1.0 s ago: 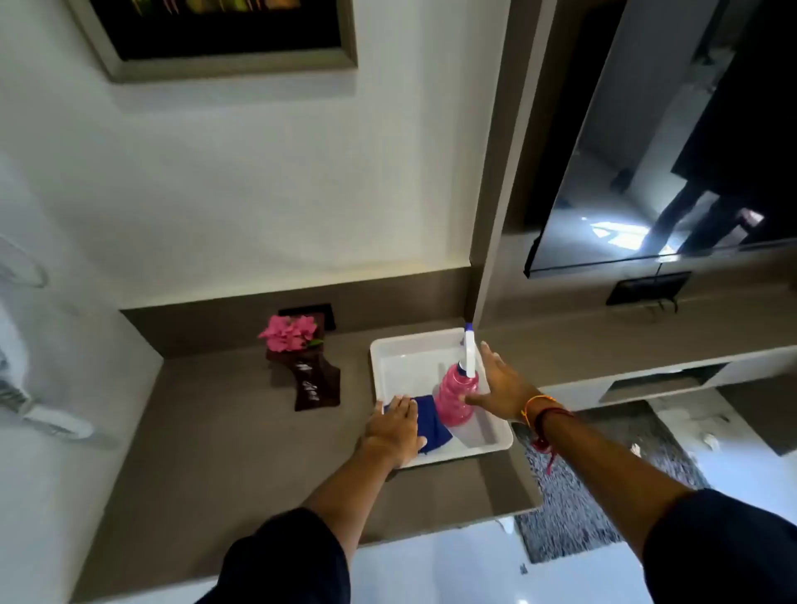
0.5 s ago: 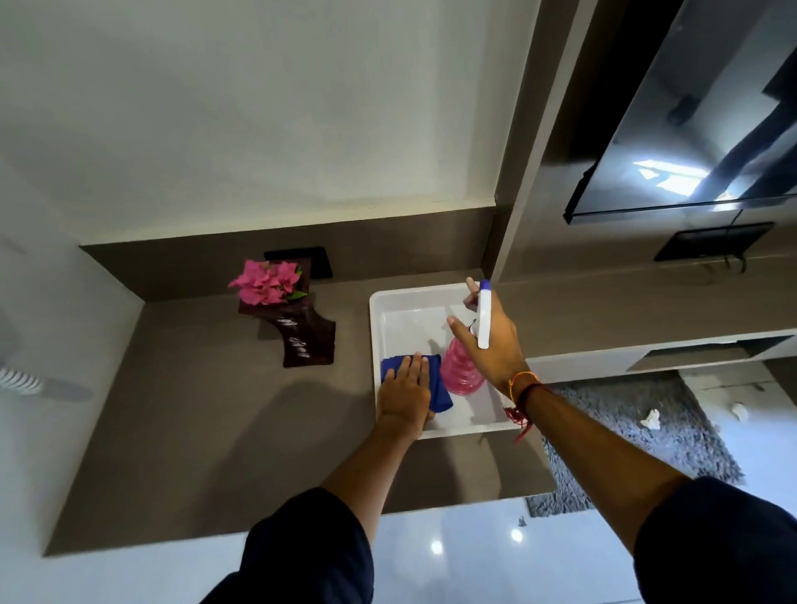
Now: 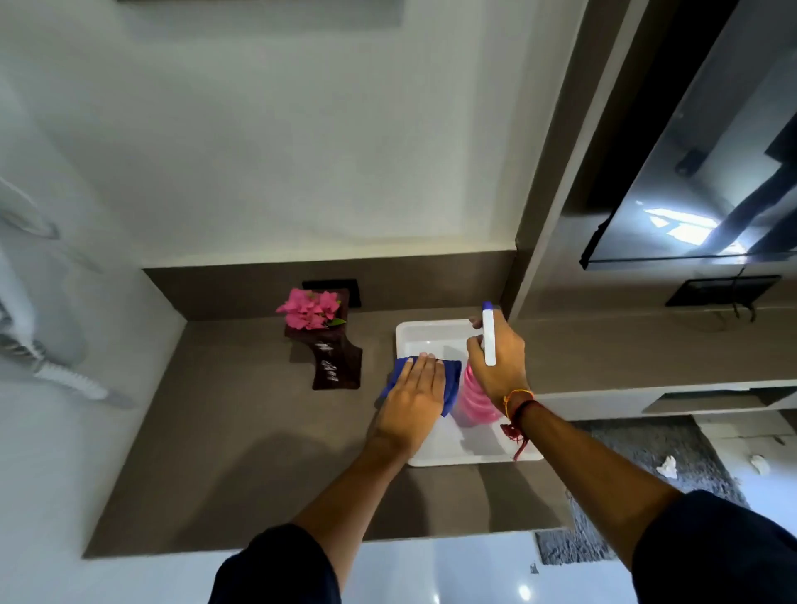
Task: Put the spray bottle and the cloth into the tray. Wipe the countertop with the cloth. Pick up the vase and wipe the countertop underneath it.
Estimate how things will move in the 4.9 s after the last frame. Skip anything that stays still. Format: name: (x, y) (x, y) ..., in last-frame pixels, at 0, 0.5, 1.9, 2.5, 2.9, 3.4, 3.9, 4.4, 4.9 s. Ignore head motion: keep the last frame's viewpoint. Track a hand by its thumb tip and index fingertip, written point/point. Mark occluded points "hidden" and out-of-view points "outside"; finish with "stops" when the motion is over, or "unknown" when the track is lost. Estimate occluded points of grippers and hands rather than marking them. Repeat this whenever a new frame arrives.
pink spray bottle: (481, 386) (356, 511) (480, 390) (488, 395) stops
blue cloth: (426, 380) (267, 443) (346, 430) (324, 416) (280, 433) (280, 425) (296, 345) (334, 369) (330, 402)
left hand: (415, 421)/(428, 367) (262, 474)/(269, 412) (348, 450)/(356, 401) (324, 425)/(333, 382) (283, 448)/(279, 406) (288, 433)/(284, 393) (313, 353)/(281, 347) (359, 387)/(325, 369) (347, 411)/(337, 382)
right hand: (474, 337)/(476, 324) (332, 429)/(333, 435) (473, 347)/(489, 334) (409, 372)/(415, 296) (322, 332)/(334, 283) (327, 338)/(345, 297) (325, 336)/(348, 306) stops

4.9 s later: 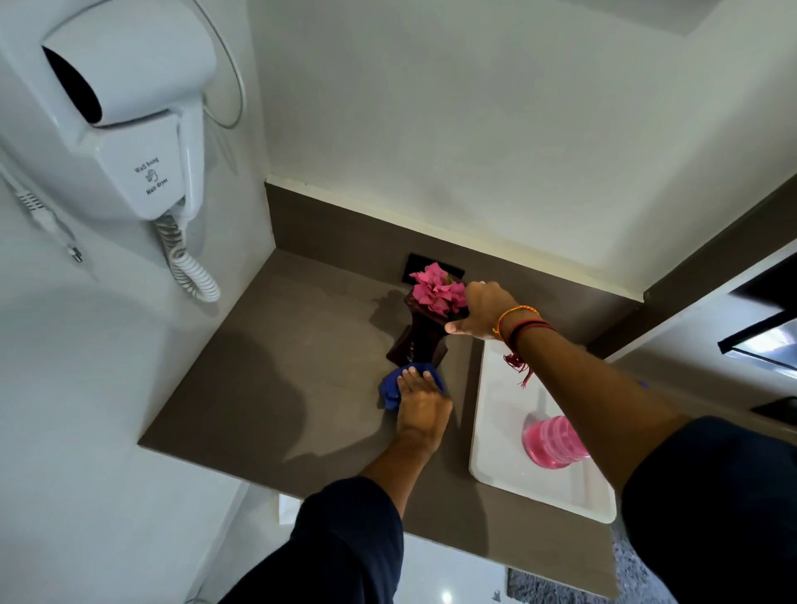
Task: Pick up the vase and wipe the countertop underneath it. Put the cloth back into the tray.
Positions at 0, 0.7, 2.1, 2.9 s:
blue cloth: (406, 385) (401, 371) (391, 383) (512, 447)
left hand: (420, 400)/(420, 368) (423, 380)/(405, 355) (402, 400)/(407, 373) (509, 434)/(496, 403)
right hand: (446, 325)/(472, 305) (444, 324)/(471, 302) (447, 325)/(467, 292) (531, 440)/(521, 428)

